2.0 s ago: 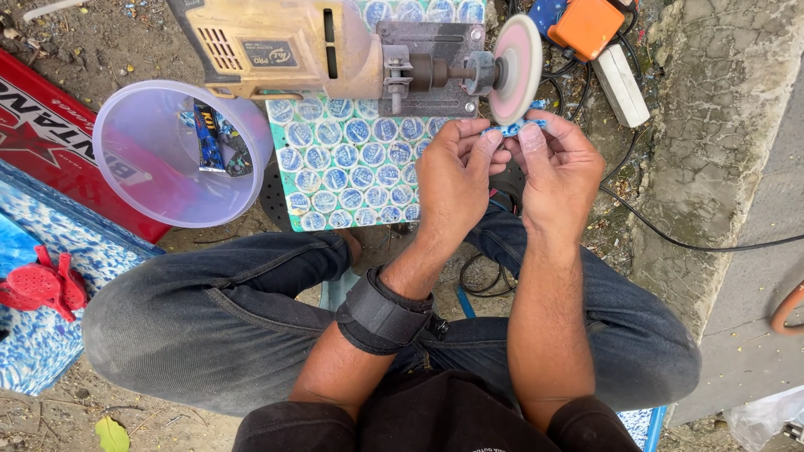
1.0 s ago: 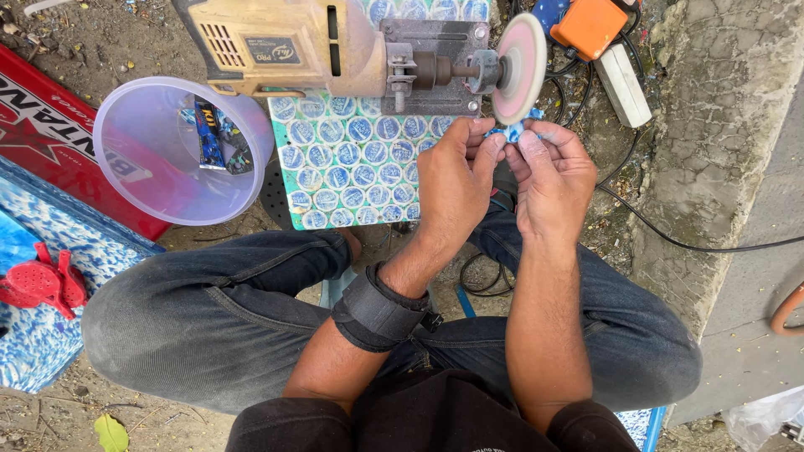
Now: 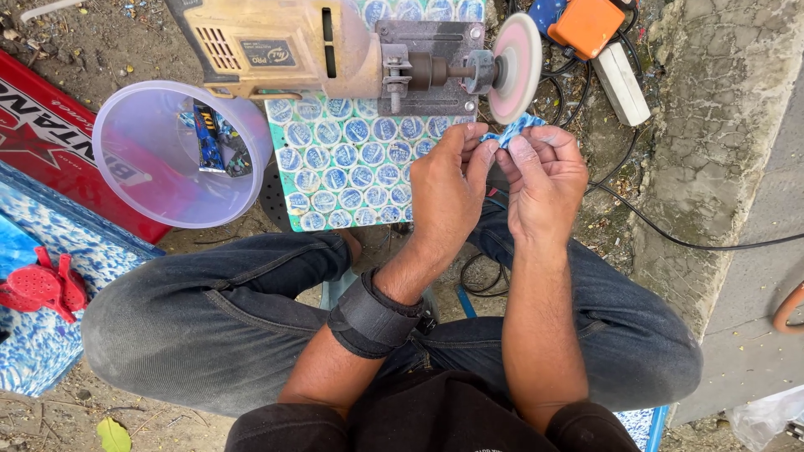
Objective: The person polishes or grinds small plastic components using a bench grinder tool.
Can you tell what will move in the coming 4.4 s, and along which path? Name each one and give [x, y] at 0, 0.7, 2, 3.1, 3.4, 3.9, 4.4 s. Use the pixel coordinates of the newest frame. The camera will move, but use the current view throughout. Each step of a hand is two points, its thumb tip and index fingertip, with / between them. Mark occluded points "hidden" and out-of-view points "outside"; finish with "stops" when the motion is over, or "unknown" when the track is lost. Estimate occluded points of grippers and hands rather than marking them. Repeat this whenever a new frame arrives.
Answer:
small blue and white marbled plastic piece: [514, 129] [496, 127] [513, 134] [520, 135] stops
left hand: [492, 143]/[480, 129] [477, 128]/[472, 116] [482, 138]/[475, 123] [491, 140]/[486, 131] stops
right hand: [520, 141]/[535, 133] [508, 135]/[512, 123] [512, 142]/[534, 131] [515, 153]/[531, 134] [519, 153]/[529, 134] [512, 146]/[520, 124] [519, 151]/[529, 129]

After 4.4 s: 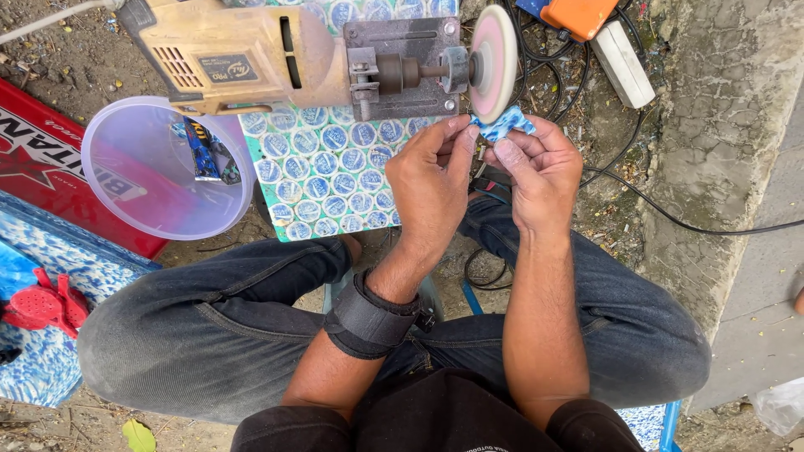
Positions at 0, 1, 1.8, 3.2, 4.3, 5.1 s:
small blue and white marbled plastic piece: [502, 124] [494, 131] [492, 129] [470, 135] [483, 129] [475, 137]
left hand: [472, 132]/[465, 118] [473, 126]/[465, 104] [477, 113]/[469, 98] [439, 138]/[436, 132] [466, 138]/[464, 119] [467, 138]/[462, 124]
right hand: [505, 143]/[515, 119] [481, 147]/[481, 131] [482, 147]/[476, 128] [465, 147]/[463, 147] [472, 147]/[471, 145] [480, 140]/[477, 138]

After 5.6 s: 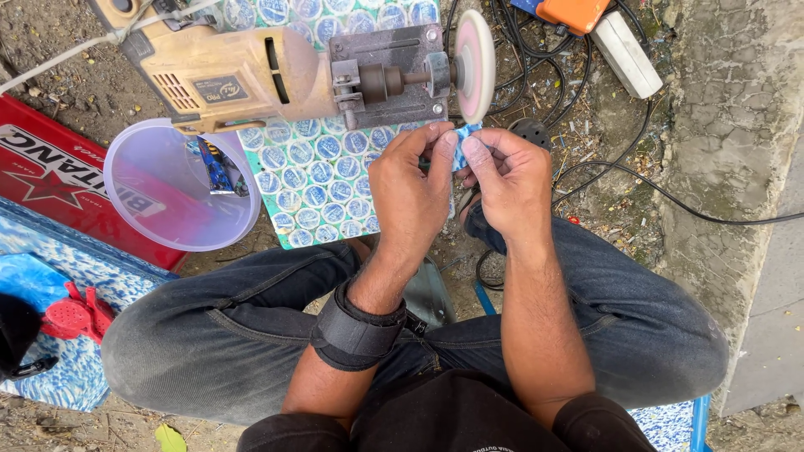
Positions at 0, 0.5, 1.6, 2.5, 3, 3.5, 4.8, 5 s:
small blue and white marbled plastic piece: [462, 143] [465, 142] [474, 132] [507, 157] [502, 116] [480, 122] [463, 145] [476, 130]
left hand: [449, 136]/[445, 124] [451, 138]/[449, 126] [466, 151]/[453, 145] [474, 191]/[470, 174] [467, 149]/[459, 137] [454, 160]/[446, 152] [447, 183]/[438, 176] [459, 166]/[448, 157]
right hand: [468, 146]/[462, 142] [469, 149]/[464, 143] [474, 154]/[487, 114] [523, 176]/[517, 143] [508, 136]/[518, 105] [481, 136]/[487, 111] [464, 160]/[467, 140] [477, 142]/[482, 121]

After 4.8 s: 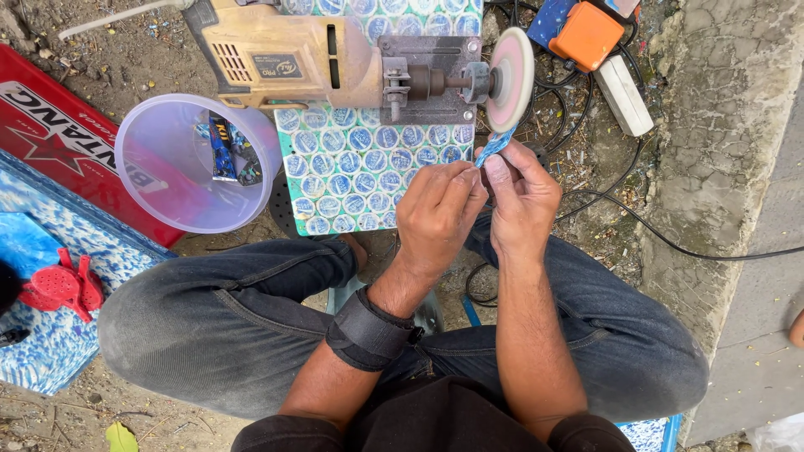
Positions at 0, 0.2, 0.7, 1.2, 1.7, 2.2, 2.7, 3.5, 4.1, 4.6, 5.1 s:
small blue and white marbled plastic piece: [495, 146] [508, 134] [506, 135] [517, 125] [500, 139] [510, 147] [512, 136] [493, 147] [492, 144] [502, 140] [506, 147]
left hand: [477, 179]/[472, 170] [491, 164]/[485, 153] [484, 172]/[480, 159] [498, 168]/[495, 157] [489, 179]/[482, 160] [493, 196]/[496, 177] [484, 148]/[475, 141] [459, 157]/[449, 151] [459, 156]/[452, 150] [487, 150]/[482, 129] [490, 150]/[491, 131]
right hand: [490, 162]/[495, 143] [503, 147]/[509, 128] [505, 150]/[510, 130] [515, 139]/[512, 122] [503, 151]/[499, 141] [513, 165]/[510, 146] [513, 150]/[519, 147] [491, 162]/[499, 157] [488, 158]/[500, 152] [497, 158]/[506, 146] [496, 164]/[506, 152]

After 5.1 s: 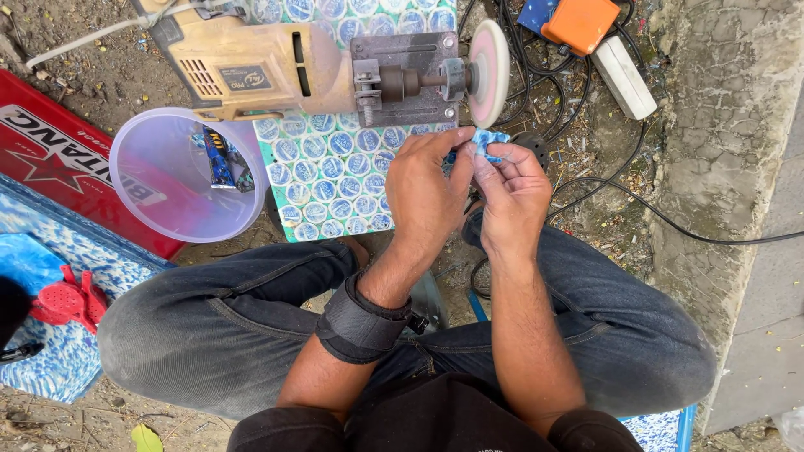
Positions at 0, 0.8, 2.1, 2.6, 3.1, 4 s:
small blue and white marbled plastic piece: [487, 143] [476, 173] [540, 388] [536, 419] outside [562, 308]
left hand: [469, 148]/[468, 129] [467, 170]/[464, 152] [515, 427]/[523, 408] [493, 434]/[496, 408] outside [533, 335]/[529, 315]
right hand: [480, 161]/[489, 149] [487, 185]/[484, 174] [556, 346]/[553, 336] [602, 404]/[600, 361] [592, 432]/[582, 400] [564, 308]/[570, 284]

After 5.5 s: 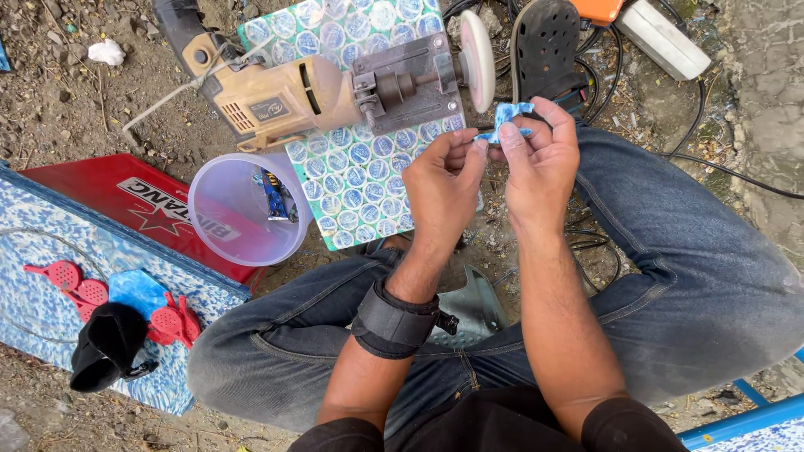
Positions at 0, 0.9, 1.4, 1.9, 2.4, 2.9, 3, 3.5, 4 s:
small blue and white marbled plastic piece: [506, 123] [483, 162] [489, 142] [476, 126] [490, 134] [497, 120] [495, 116] [478, 121] [513, 135]
left hand: [480, 143]/[474, 132] [464, 150]/[467, 134] [478, 138]/[475, 115] [464, 117]/[461, 100] [469, 139]/[467, 123] [466, 122]/[473, 122] [464, 120]/[472, 120] [450, 128]/[456, 126] [486, 148]/[481, 125]
right hand: [506, 127]/[532, 103] [499, 157]/[505, 135] [498, 145]/[500, 123] [483, 131]/[488, 109] [495, 138]/[510, 118] [507, 120]/[514, 108] [504, 115]/[512, 104] [490, 120]/[494, 103] [513, 140]/[531, 112]

